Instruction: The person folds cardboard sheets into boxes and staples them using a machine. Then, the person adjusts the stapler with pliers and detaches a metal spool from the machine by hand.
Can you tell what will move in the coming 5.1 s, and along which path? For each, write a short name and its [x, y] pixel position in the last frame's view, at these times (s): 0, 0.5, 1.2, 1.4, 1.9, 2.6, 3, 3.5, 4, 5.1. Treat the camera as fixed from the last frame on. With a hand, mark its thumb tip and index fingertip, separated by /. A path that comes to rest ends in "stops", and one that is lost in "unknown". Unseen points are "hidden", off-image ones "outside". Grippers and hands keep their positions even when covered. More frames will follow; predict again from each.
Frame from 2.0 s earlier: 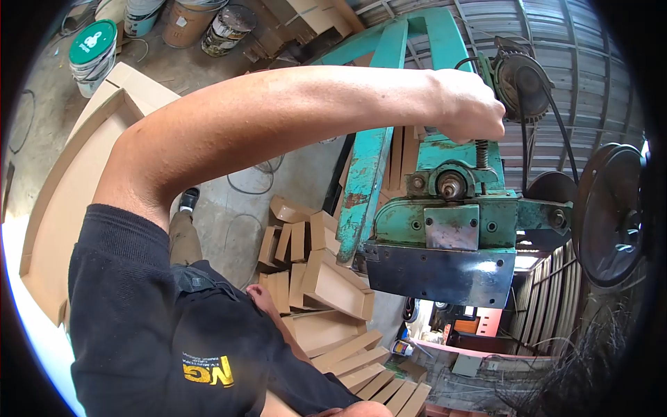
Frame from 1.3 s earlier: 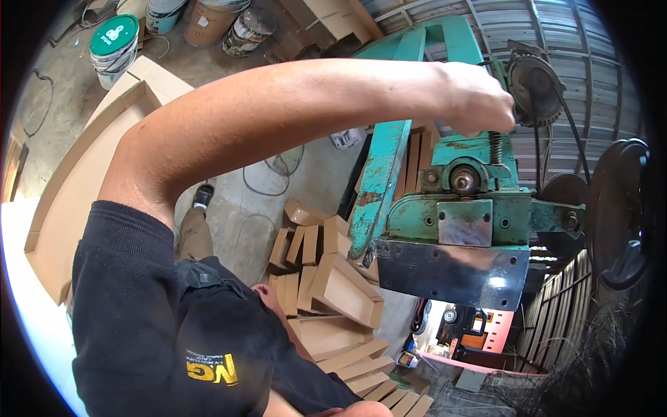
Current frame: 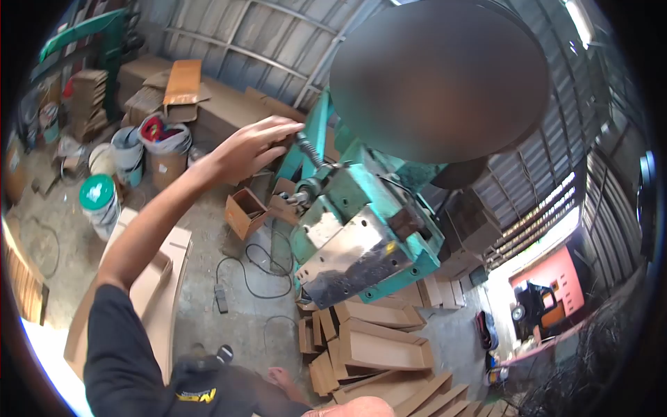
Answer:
left hand: [274, 159]/[290, 141] [200, 330]/[200, 324] [234, 361]/[231, 358] [234, 379]/[231, 376] [252, 403]/[249, 401] outside unknown
right hand: [273, 367]/[269, 370] [361, 277]/[355, 274] [392, 155]/[376, 144] [390, 172]/[378, 165] [334, 283]/[332, 286] outside unknown

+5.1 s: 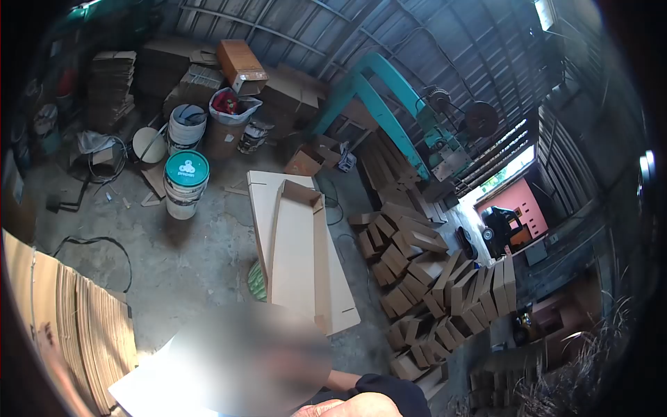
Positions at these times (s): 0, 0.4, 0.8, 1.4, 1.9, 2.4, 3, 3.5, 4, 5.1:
black-handled cutting pliers: [48, 335] hidden hidden hidden hidden [465, 183] [460, 129] stops
left hand: [54, 339]/[47, 325] [356, 365]/[357, 357] [428, 375]/[424, 371] [434, 262]/[432, 260] [448, 189]/[446, 186] [448, 142]/[454, 138] [449, 136]/[443, 133] [448, 136]/[442, 134] [450, 134]/[446, 131] [454, 131]/[455, 131]
right hand: [262, 359]/[264, 361] [339, 365]/[338, 351] [408, 381]/[406, 379] [433, 312]/[431, 313] [436, 244]/[436, 248] [431, 192]/[427, 193] [446, 147]/[437, 137] [441, 143]/[438, 136] stops

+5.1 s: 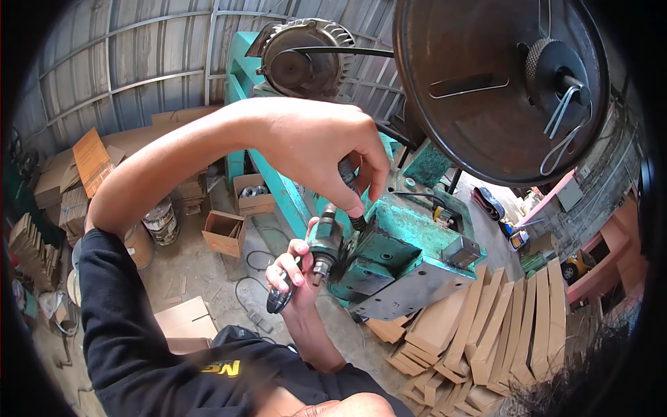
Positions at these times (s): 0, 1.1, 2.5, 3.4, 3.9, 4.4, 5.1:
black-handled cutting pliers: [287, 281] [278, 280] [296, 301] [321, 289] [323, 296] [327, 292] [327, 290]
left hand: [356, 213]/[367, 197] [310, 234]/[325, 216] [271, 317]/[277, 295] [301, 295]/[303, 283] [308, 304]/[310, 286] [311, 306]/[307, 282] [305, 304]/[297, 285]
right hand: [317, 256]/[310, 233] [289, 254]/[270, 248] [287, 318]/[286, 310] [326, 297]/[315, 293] [327, 290]/[307, 288] [323, 291]/[306, 295] [323, 290]/[306, 289]

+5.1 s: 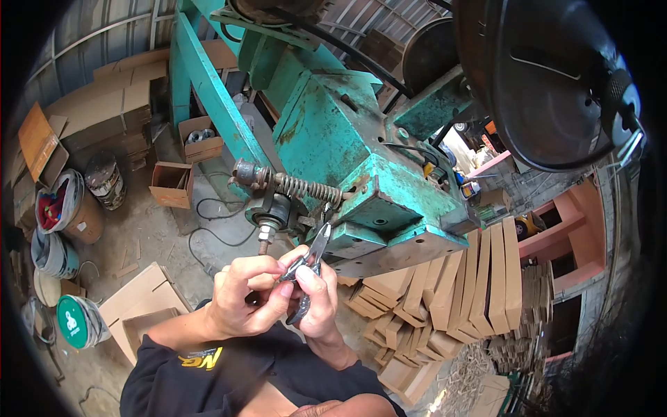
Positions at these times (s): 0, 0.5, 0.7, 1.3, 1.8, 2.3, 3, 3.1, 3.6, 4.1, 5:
black-handled cutting pliers: [308, 266] [304, 271] [300, 271] [300, 269] [302, 269] [306, 267] [310, 266] [310, 266] [290, 301] [286, 325] [328, 263]
left hand: [283, 284]/[273, 265] [276, 292]/[266, 261] [273, 290]/[259, 259] [271, 285]/[257, 253] [274, 281]/[261, 248] [281, 289]/[265, 248] [285, 285]/[268, 239] [284, 286]/[267, 240] [281, 249]/[285, 220] [394, 206]/[383, 194] [299, 283]/[302, 239]
right hand: [305, 267]/[281, 266] [298, 274]/[272, 266] [292, 280]/[266, 265] [295, 280]/[267, 265] [293, 272]/[269, 264] [295, 268]/[278, 269] [299, 264]/[282, 266] [300, 265]/[281, 265] [276, 309]/[263, 304] [277, 331]/[265, 325] [321, 268]/[287, 229]

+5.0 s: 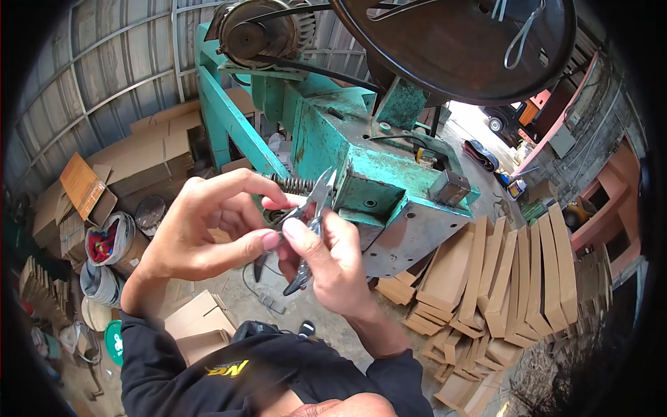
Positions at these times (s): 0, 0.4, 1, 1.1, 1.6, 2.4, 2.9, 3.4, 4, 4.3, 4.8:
black-handled cutting pliers: [303, 224] [321, 211] [329, 208] [326, 204] [49, 124] [292, 371] [409, 373] [410, 407] outside outside outside
left hand: [277, 236]/[279, 205] [282, 209]/[285, 199] [195, 213]/[186, 177] [186, 216]/[179, 187] [149, 239]/[145, 220] [297, 369]/[297, 360] [392, 370]/[372, 352] [385, 396]/[381, 391] outside outside outside
right hand: [293, 224]/[275, 204] [314, 205]/[286, 188] [306, 192]/[305, 186] [296, 183]/[300, 179] [40, 166]/[51, 162] [288, 356]/[283, 356] [376, 361]/[365, 350] [385, 391]/[374, 392] outside outside outside

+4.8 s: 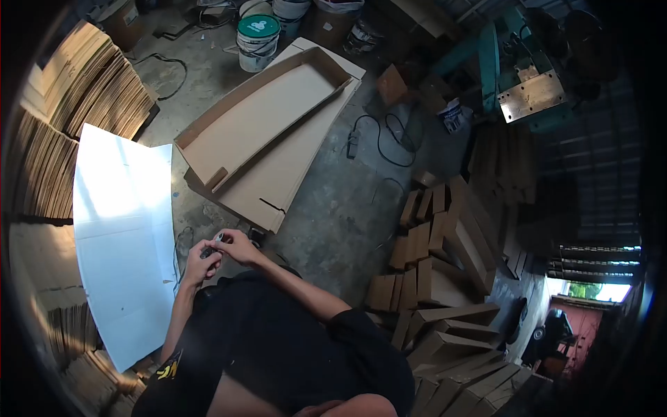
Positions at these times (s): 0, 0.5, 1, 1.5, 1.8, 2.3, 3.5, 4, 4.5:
black-handled cutting pliers: [212, 247] [156, 173] [61, 72] [72, 62] [67, 60] hidden hidden hidden hidden
left hand: [220, 255]/[217, 250] [175, 193]/[181, 193] [76, 82]/[75, 81] [74, 74]/[73, 71] [118, 100]/[120, 91] [142, 255]/[162, 240] unknown
right hand: [213, 241]/[215, 242] [189, 179]/[189, 183] [149, 135]/[148, 137] [148, 140]/[150, 143] [145, 156]/[147, 157] outside unknown

